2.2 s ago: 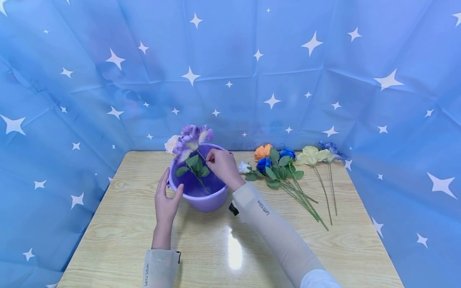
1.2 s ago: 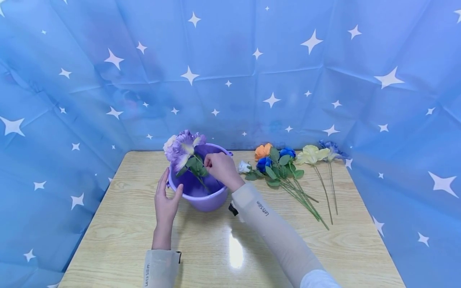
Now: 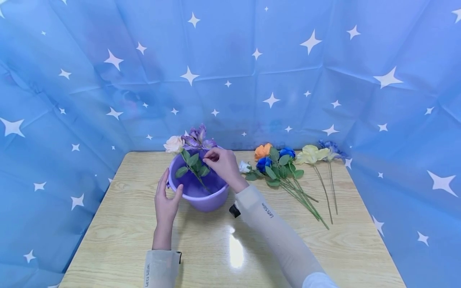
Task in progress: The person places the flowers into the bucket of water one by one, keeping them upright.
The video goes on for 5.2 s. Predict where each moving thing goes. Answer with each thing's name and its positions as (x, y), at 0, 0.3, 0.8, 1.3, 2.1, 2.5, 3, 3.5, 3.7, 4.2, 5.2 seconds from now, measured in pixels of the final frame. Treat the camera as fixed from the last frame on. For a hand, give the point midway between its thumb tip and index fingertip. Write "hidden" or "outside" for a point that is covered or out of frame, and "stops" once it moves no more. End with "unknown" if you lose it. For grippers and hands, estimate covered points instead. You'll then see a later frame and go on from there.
right hand: (210, 158) (215, 155) (227, 153) (237, 154) (253, 159) (262, 162) (278, 168) (288, 177) (289, 179) (290, 186) (291, 189)

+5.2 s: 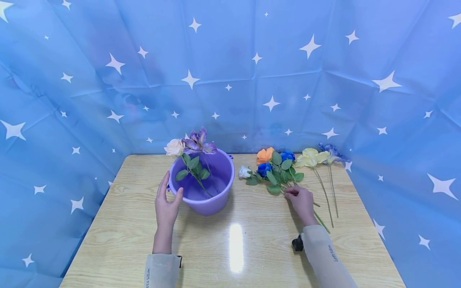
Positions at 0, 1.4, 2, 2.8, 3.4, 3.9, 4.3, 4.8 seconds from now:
blue rose: (275, 179) (274, 170) (272, 166) (266, 159) (262, 154) (257, 147) (247, 141) (228, 133)
right hand: (291, 192) (289, 181) (285, 177) (279, 170) (274, 164) (269, 157) (260, 150) (243, 142)

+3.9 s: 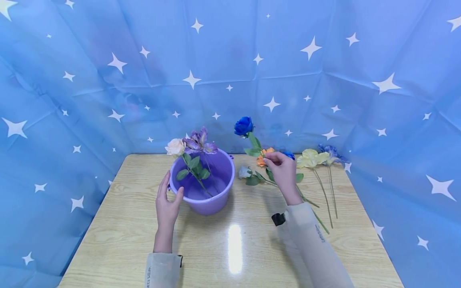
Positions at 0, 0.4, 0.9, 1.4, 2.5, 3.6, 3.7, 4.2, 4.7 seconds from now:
blue rose: (257, 147) (248, 141) (229, 133) (212, 128) (186, 132) (188, 158) (189, 159) stops
left hand: (181, 180) (181, 180) (181, 180) (181, 180) (181, 180) (181, 180) (181, 181) (184, 186) (187, 188)
right hand: (269, 157) (261, 150) (244, 142) (227, 135) (202, 142) (204, 165) (204, 165) (203, 168) (204, 169)

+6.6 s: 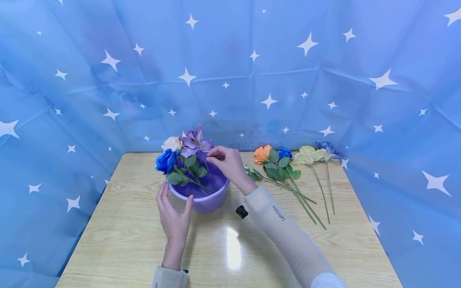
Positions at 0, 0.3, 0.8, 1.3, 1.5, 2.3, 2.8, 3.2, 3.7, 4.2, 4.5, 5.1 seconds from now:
right hand: (212, 157) (220, 155) (237, 149) (251, 147) (257, 147) (270, 157) (273, 165) (274, 170) (274, 175) (275, 179) (278, 181) (278, 182)

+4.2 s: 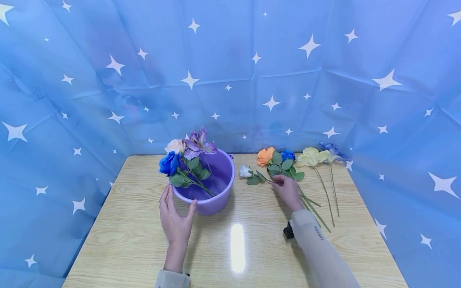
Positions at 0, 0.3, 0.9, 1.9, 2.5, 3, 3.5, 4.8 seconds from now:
white rose: (260, 178) (261, 180) (261, 178) (262, 178) (263, 179) (264, 171) (267, 161) (258, 145)
right hand: (278, 181) (282, 183) (281, 184) (290, 188) (295, 193) (295, 189) (295, 181) (283, 166)

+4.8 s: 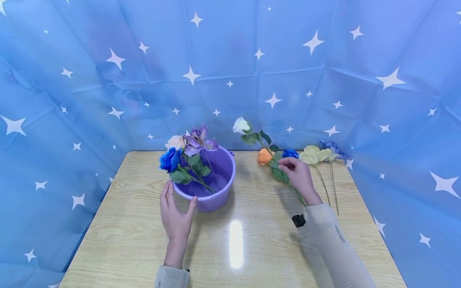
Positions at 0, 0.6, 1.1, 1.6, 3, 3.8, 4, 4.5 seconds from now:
white rose: (261, 143) (252, 137) (244, 133) (233, 131) (176, 134) (159, 146) (161, 148) (169, 154)
right hand: (284, 165) (277, 158) (270, 154) (261, 151) (214, 148) (198, 158) (199, 160) (204, 165)

